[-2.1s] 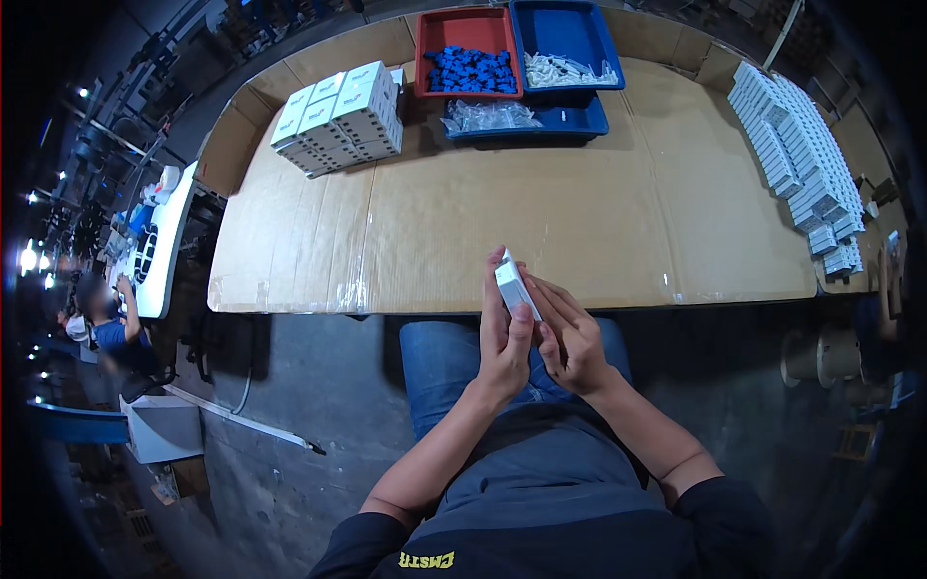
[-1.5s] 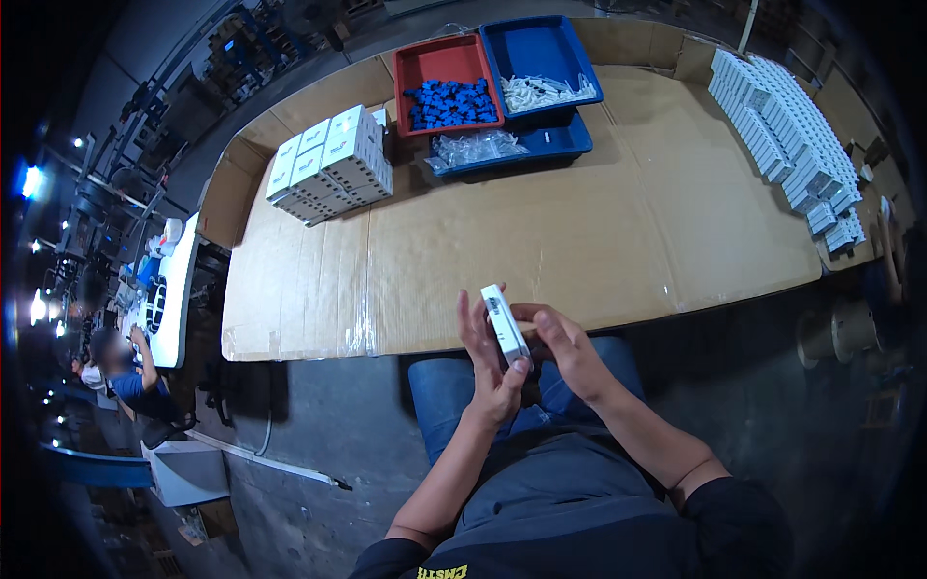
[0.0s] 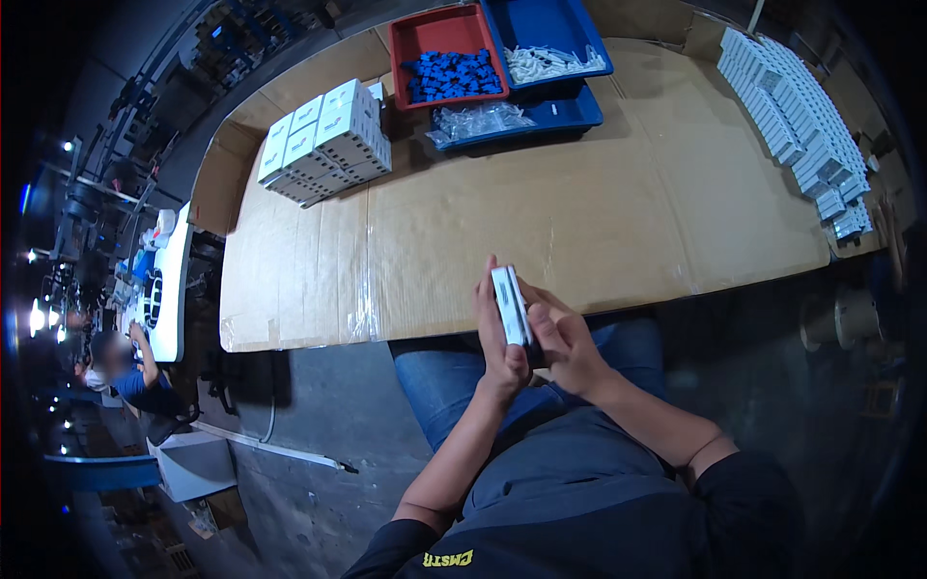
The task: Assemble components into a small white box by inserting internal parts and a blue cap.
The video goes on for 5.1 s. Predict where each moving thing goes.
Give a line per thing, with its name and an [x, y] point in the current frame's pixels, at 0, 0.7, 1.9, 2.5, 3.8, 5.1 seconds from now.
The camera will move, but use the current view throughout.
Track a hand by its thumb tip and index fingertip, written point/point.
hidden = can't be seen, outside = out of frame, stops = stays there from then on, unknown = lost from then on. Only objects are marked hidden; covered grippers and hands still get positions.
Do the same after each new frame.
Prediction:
white square plastic box base: [507, 307] [525, 311] [503, 300] [508, 300] [513, 308] [514, 312]
white square box lid: [520, 305] [539, 307] [513, 294] [519, 294] [500, 315] [524, 307]
left hand: [520, 348]/[487, 267] [510, 300]/[553, 297] [499, 297]/[527, 291] [503, 299]/[485, 266] [536, 338]/[479, 278] [504, 303]/[537, 306]
right hand: [534, 310]/[514, 279] [524, 359]/[522, 281] [534, 319]/[521, 285] [533, 324]/[518, 278] [536, 305]/[516, 269] [532, 342]/[513, 281]

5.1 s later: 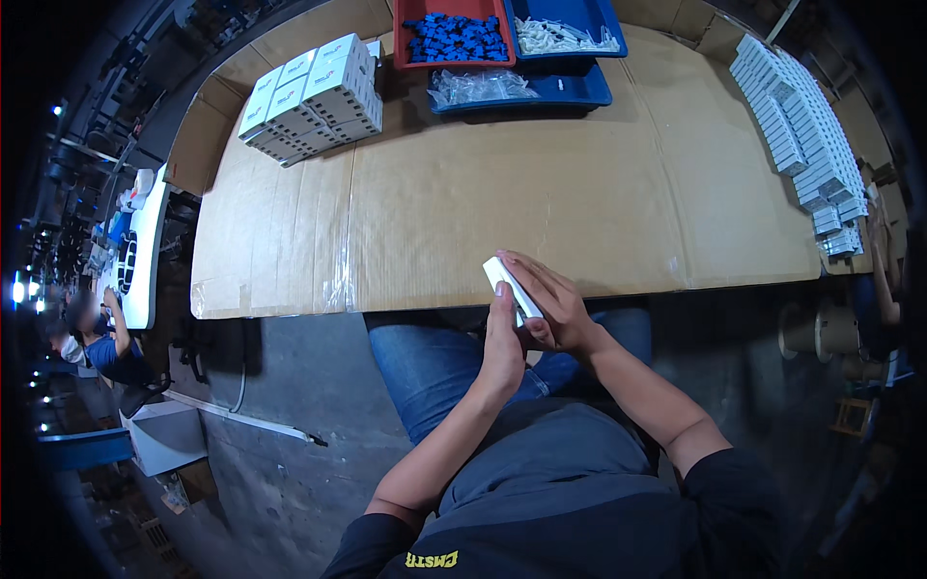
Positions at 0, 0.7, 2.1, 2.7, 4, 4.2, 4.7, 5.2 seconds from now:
white square plastic box base: [507, 291] [485, 280] [492, 304] [490, 303] [496, 305] [496, 294] [495, 295] [492, 303]
white square box lid: [519, 287] [496, 280] [508, 300] [505, 301] [509, 303] [504, 285] [481, 297] [507, 302]
left hand: [497, 281]/[530, 287] [486, 285]/[464, 244] [505, 329]/[474, 259] [493, 327]/[483, 271] [463, 286]/[513, 272] [470, 283]/[498, 261] [531, 331]/[471, 254] [502, 326]/[474, 264]
right hand: [527, 325]/[509, 258] [505, 322]/[499, 267] [516, 280]/[499, 275] [506, 313]/[494, 324] [514, 352]/[495, 274] [535, 296]/[513, 250] [506, 293]/[486, 272] [514, 303]/[485, 305]

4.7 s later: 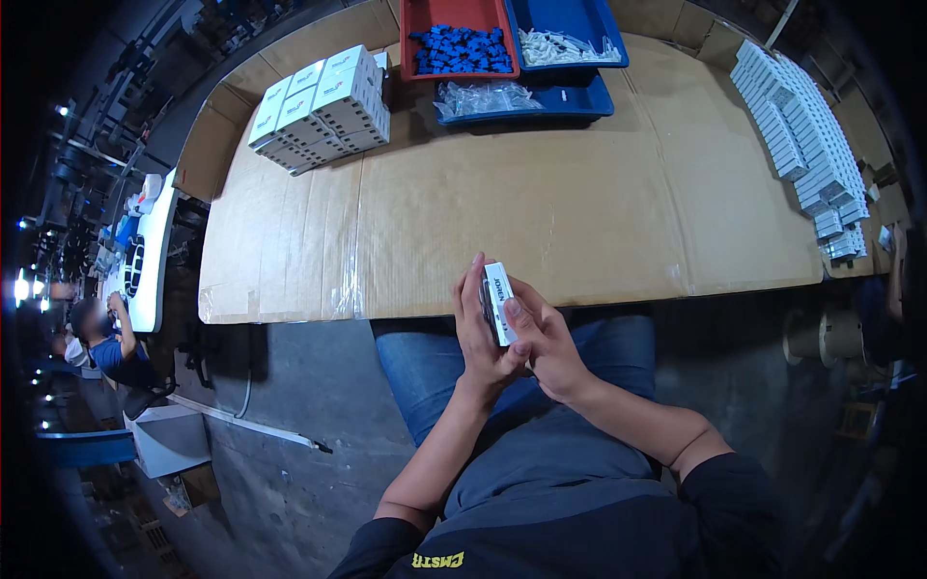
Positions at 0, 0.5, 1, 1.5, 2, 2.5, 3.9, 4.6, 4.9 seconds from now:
white square plastic box base: [500, 303] [496, 312] [485, 303] [525, 317] [488, 257] [485, 204] stops
white square box lid: [487, 304] [512, 309] [497, 295] [553, 280] [572, 226] [564, 217] [573, 200] stops
small clear plastic bag: hidden hidden hidden hidden hidden hidden hidden [483, 112] [505, 212]
left hand: [535, 336]/[477, 261] [507, 331]/[480, 271] [460, 300]/[474, 261] [477, 298]/[533, 287] [468, 256]/[469, 227] [461, 284]/[439, 245] [509, 256]/[495, 215] [506, 250]/[488, 215] [505, 227]/[499, 212]
right hand: [511, 299]/[491, 279] [518, 309]/[490, 312] [510, 357]/[511, 283] [560, 328]/[535, 263] [574, 232]/[579, 205] [570, 224]/[576, 195] [568, 139]/[568, 124] [484, 116]/[483, 105] [531, 196]/[532, 183]

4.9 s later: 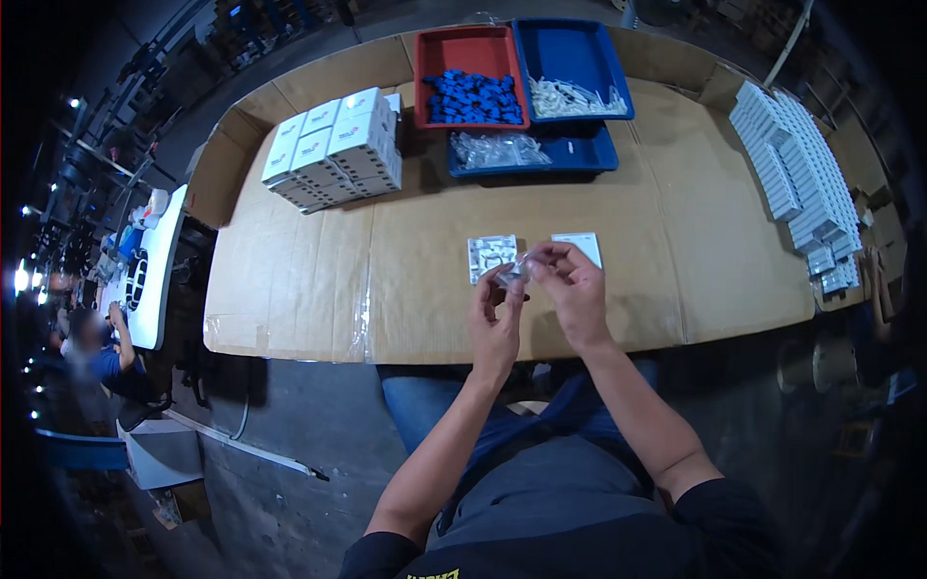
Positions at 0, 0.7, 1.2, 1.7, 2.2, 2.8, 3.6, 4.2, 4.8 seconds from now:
small clear plastic bag: [514, 271] [561, 294] [545, 305] [516, 307] [513, 305] [507, 313] [530, 324] [524, 345] [530, 365]
left hand: [514, 286]/[508, 269] [506, 315]/[518, 311] [528, 320]/[531, 316] [522, 323]/[520, 318] [507, 330]/[512, 319] [508, 319]/[510, 315] [522, 343]/[507, 301] [526, 346]/[525, 335] [519, 335]/[544, 348]
right hand: [539, 258]/[541, 244] [583, 273]/[566, 276] [582, 285]/[581, 279] [534, 324]/[528, 311] [525, 324]/[519, 315] [534, 320]/[532, 309] [532, 323]/[540, 308] [539, 329]/[528, 333] [530, 337]/[539, 350]

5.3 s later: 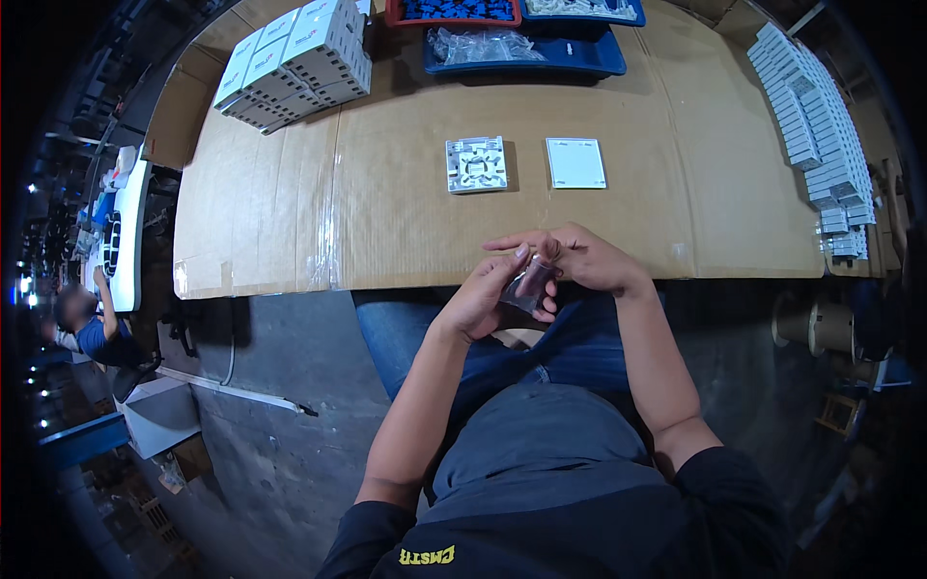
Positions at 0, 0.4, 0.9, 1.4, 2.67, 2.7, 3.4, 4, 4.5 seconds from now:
small clear plastic bag: [529, 284] [512, 255] [499, 234] [502, 236] [512, 233] [510, 235] [514, 238] [515, 224] [516, 223]
left hand: [520, 244]/[548, 272] [501, 219]/[537, 247] [482, 202]/[519, 221] [487, 204]/[524, 226] [492, 198]/[533, 223] [493, 199]/[533, 223] [500, 207]/[524, 212] [498, 201]/[538, 210] [500, 199]/[538, 211]
right hand: [534, 239]/[498, 244] [561, 178]/[539, 191] [607, 2]/[601, 2] [605, 10]/[600, 7] [533, 181]/[534, 179] [531, 188]/[532, 185] [505, 217]/[509, 230] [582, 47]/[577, 49] outside

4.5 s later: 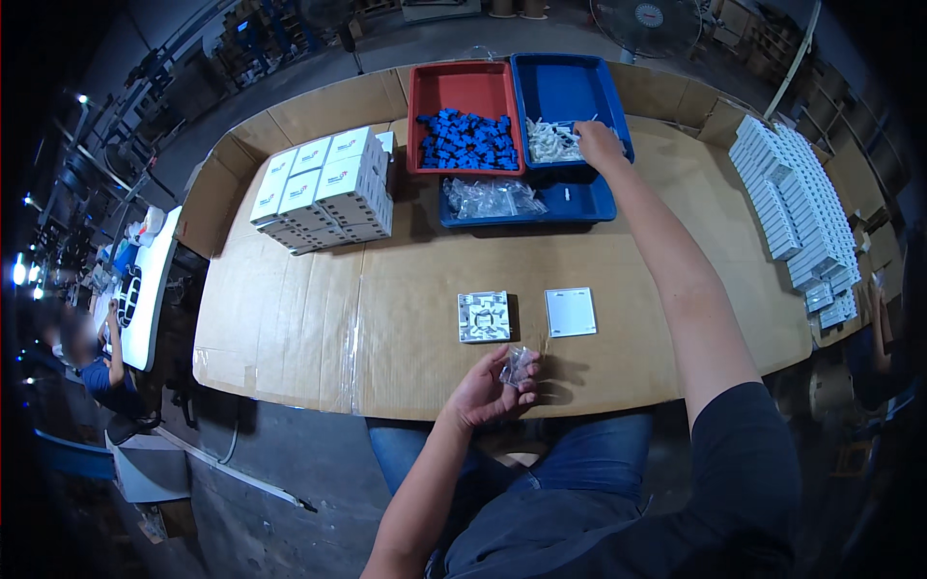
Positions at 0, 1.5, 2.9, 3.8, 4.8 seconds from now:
left hand: [503, 345]/[535, 356] [502, 356]/[529, 354] [492, 342]/[526, 339] [496, 345]/[530, 343] [507, 349]/[537, 350]
right hand: [582, 136]/[577, 131] [525, 360]/[519, 353] [598, 154]/[595, 151] [585, 137]/[589, 132] [536, 345]/[536, 339]

